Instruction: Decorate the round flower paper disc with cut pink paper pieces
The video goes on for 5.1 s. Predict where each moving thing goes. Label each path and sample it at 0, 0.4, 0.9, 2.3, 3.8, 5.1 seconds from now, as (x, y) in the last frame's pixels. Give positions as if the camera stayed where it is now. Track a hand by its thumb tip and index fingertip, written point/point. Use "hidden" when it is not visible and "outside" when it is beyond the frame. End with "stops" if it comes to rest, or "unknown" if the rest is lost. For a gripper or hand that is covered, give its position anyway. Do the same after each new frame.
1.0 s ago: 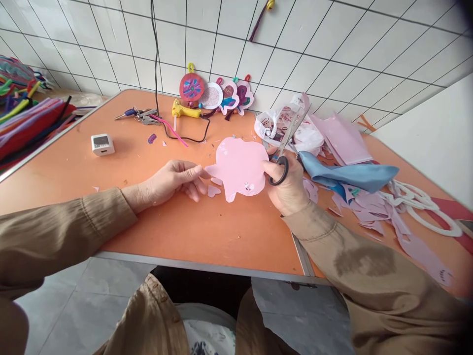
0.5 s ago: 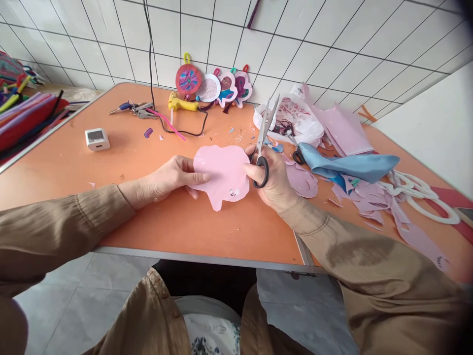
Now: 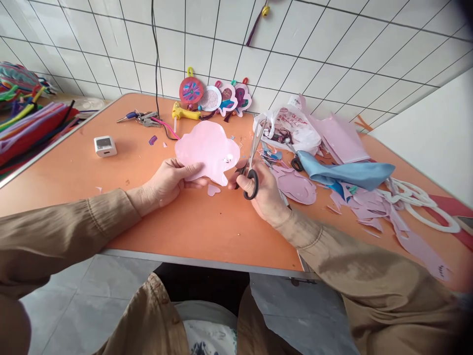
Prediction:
pink flower-shaped paper cutout: (207, 151) (210, 155) (208, 158) (194, 144) (212, 166) (215, 168)
black-handled scissors: (249, 166) (246, 168) (251, 166) (249, 166) (256, 180) (254, 184)
left hand: (208, 166)/(204, 169) (211, 170)/(210, 177) (211, 173)/(209, 177) (200, 162)/(197, 165) (209, 177)/(198, 189) (211, 179)/(200, 192)
right hand: (234, 176)/(238, 169) (228, 184)/(236, 173) (229, 181)/(238, 173) (243, 170)/(237, 172) (258, 191)/(246, 189) (255, 196)/(244, 194)

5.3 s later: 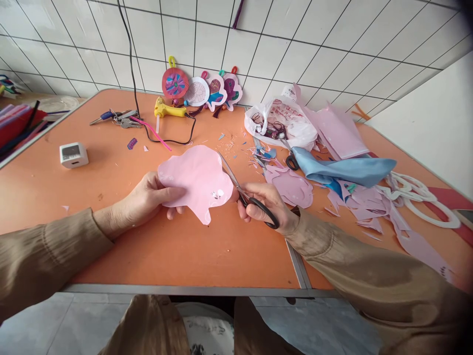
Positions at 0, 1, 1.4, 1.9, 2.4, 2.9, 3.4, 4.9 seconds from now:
pink flower-shaped paper cutout: (197, 178) (196, 180) (196, 183) (195, 182) (197, 183) (202, 190) (204, 187) (206, 201)
black-handled scissors: (242, 193) (241, 195) (240, 195) (241, 196) (247, 181) (240, 174) (252, 172) (244, 191)
left hand: (191, 192)/(181, 207) (191, 193)/(181, 205) (190, 195)/(175, 204) (188, 193)/(175, 203) (191, 193)/(181, 205) (197, 200)/(188, 211) (197, 200)/(189, 212) (192, 206)/(180, 219)
right hand: (244, 211)/(234, 204) (241, 214)/(233, 205) (240, 217)/(233, 207) (243, 216)/(233, 206) (250, 199)/(238, 194) (219, 194)/(230, 179) (228, 189)/(234, 175) (244, 211)/(238, 205)

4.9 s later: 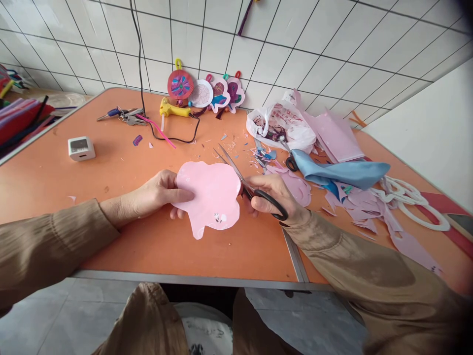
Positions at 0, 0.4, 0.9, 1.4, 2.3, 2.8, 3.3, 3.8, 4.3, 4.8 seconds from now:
pink flower-shaped paper cutout: (210, 195) (210, 195) (210, 196) (209, 196) (208, 177) (207, 178) (199, 161) (205, 175) (219, 190) (211, 197)
black-handled scissors: (247, 186) (247, 187) (247, 187) (246, 187) hidden hidden (230, 189) (216, 181) stops
left hand: (196, 199)/(184, 212) (196, 199)/(185, 211) (196, 200)/(186, 211) (196, 200)/(185, 212) (201, 188)/(192, 205) (201, 187)/(191, 203) (194, 174)/(191, 190) (182, 181)/(195, 169) (191, 176)/(192, 144) (201, 189)/(197, 190)
right hand: (247, 204)/(240, 200) (247, 200)/(240, 200) (244, 203)/(236, 199) (242, 201)/(239, 199) (237, 179)/(242, 179) (229, 185)/(233, 182) (226, 185)/(227, 185) (227, 173)/(211, 152) (230, 187)/(211, 155) (238, 155)/(231, 160)

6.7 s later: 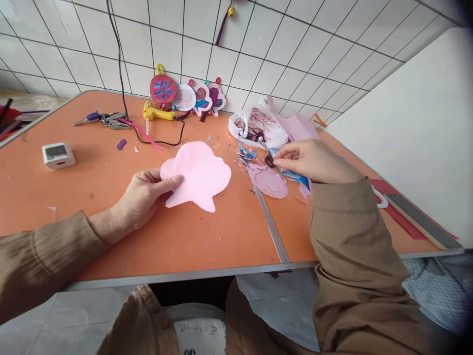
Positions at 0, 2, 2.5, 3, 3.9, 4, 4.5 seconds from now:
pink flower-shaped paper cutout: (196, 175) (162, 194) (166, 198) stops
blue floral satin fabric: (297, 177) hidden hidden (249, 136) (225, 150) (225, 149) (232, 146)
left hand: (189, 177)/(184, 181) (155, 181)/(155, 171) (150, 180)/(147, 164) (255, 70)/(252, 70) (197, 86)/(191, 99) (184, 46)/(199, 81) (197, 90)/(196, 93)

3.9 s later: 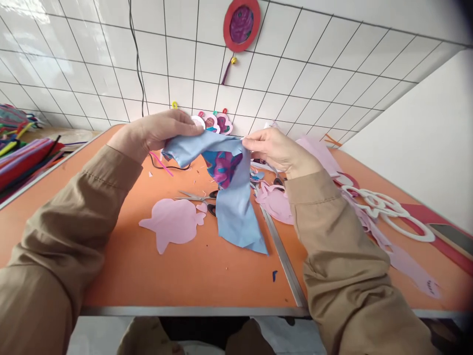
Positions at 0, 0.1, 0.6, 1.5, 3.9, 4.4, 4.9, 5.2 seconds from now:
blue floral satin fabric: (229, 177) (230, 176) (236, 173) (237, 160) (235, 174) (228, 169) (216, 152) (229, 147)
left hand: (204, 123)/(199, 134) (194, 95)/(205, 120) (204, 124)/(204, 127) (209, 139)/(208, 134) (205, 126)/(206, 134) (199, 113)/(197, 122) (144, 54)/(154, 80) (154, 80)/(143, 87)
right hand: (236, 143)/(245, 145) (237, 140)/(240, 145) (228, 145)/(236, 144) (250, 128)/(254, 127) (248, 148)/(257, 148) (247, 170)/(259, 164) (267, 160)/(267, 152) (287, 135)/(295, 132)

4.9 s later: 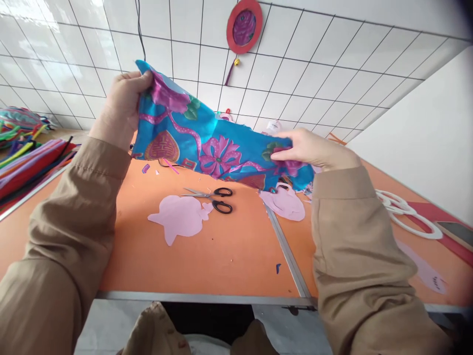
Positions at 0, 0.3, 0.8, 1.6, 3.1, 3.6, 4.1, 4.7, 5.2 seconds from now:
pink flower-shaped paper cutout: (180, 216) (180, 216) (180, 216) (180, 216) (180, 216) (180, 216) (180, 216) (178, 214) (180, 205)
blue floral satin fabric: (220, 150) (233, 144) (254, 187) (238, 200) (254, 330) (233, 215) (232, 217) (229, 220) hidden
left hand: (153, 59)/(162, 82) (162, 82)/(151, 89) (171, 113)/(173, 124) (178, 171)/(173, 167) unknown
right hand: (269, 158)/(269, 150) (289, 132)/(297, 129) (302, 140)/(302, 141) (271, 172)/(265, 169) (418, 311)/(355, 317) (264, 185)/(261, 187) (206, 192)/(196, 161) (227, 210)/(221, 220) unknown

